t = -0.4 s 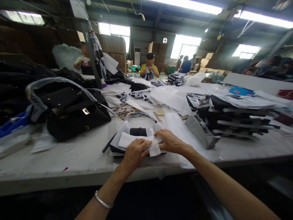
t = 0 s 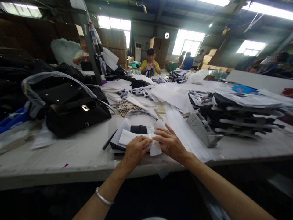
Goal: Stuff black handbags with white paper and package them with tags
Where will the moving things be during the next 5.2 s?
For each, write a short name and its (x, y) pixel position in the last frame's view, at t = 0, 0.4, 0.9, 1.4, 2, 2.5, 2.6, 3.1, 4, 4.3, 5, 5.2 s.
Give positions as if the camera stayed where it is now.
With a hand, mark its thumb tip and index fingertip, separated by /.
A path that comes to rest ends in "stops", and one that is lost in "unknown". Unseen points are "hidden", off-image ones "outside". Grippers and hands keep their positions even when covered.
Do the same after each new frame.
translucent white strip: (162, 170) (162, 170) (162, 170) (162, 170) (166, 162) (160, 184) (159, 175) (158, 173) (160, 168) (159, 170) (156, 166) (158, 158)
right hand: (159, 143)/(153, 139) (156, 145)/(153, 149) (151, 145)/(150, 145) (170, 170)/(161, 169) (172, 166)/(167, 167) (161, 160)/(156, 158) (157, 148)/(153, 147) (159, 161)/(157, 161) (163, 151)/(159, 147) (161, 146)/(155, 143) (162, 157)/(156, 154) (160, 150)/(156, 149)

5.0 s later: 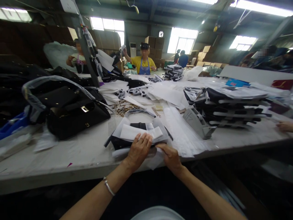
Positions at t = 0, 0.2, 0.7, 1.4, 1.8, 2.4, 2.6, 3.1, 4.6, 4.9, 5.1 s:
translucent white strip: (156, 159) (157, 152) (158, 175) (152, 139) (150, 134) stops
left hand: (149, 144)/(152, 137) (150, 143)/(152, 136) (147, 137)/(151, 132) (151, 148)/(150, 139) (152, 147)/(153, 139) (152, 149)/(153, 141) (153, 150)/(153, 140) (152, 148)/(154, 139) stops
right hand: (160, 150)/(154, 148) (158, 144)/(155, 143) (157, 167)/(152, 169) (149, 135)/(151, 137) (149, 133)/(150, 133) (147, 131)/(150, 130) (146, 131)/(148, 130) (167, 117)/(167, 115) unknown

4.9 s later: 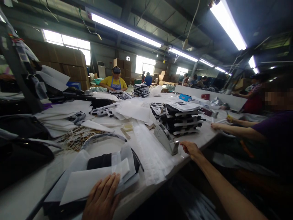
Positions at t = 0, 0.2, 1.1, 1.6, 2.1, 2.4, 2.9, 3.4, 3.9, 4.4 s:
black handbag wrapped in white foam and clear plastic: (95, 177) (96, 176) (97, 177) (98, 177) (97, 178) (97, 176) (98, 168) (97, 165) (100, 163) (100, 165)
translucent white strip: (116, 164) (116, 164) (116, 164) (116, 164) (116, 164) (116, 164) (115, 154) (116, 154) (116, 152) (117, 155)
piece of clear tape: (179, 143) (179, 143) (114, 157) (117, 149) (117, 156) (116, 158) hidden hidden hidden hidden
left hand: (117, 192)/(121, 177) (117, 191)/(120, 177) (118, 191)/(119, 176) (120, 191)/(120, 176) (118, 192)/(119, 178) (119, 192)/(119, 177) (116, 176)/(121, 165) (76, 191)/(92, 172) (71, 190)/(83, 175) (74, 199)/(83, 174)
right hand: (180, 142)/(181, 146) (180, 145)/(181, 149) (117, 163)/(117, 160) (116, 151)/(113, 146) (114, 154)/(119, 155) (109, 155)/(115, 156) (113, 177)/(111, 162) (115, 181)/(114, 164) (104, 187)/(102, 163) (100, 185)/(92, 169)

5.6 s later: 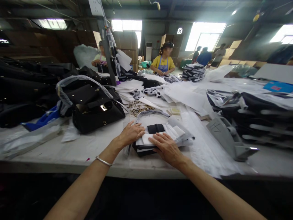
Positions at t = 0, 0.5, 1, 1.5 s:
left hand: (143, 133)/(145, 133) (143, 149)/(149, 140) (143, 146)/(149, 139) (141, 149)/(149, 142)

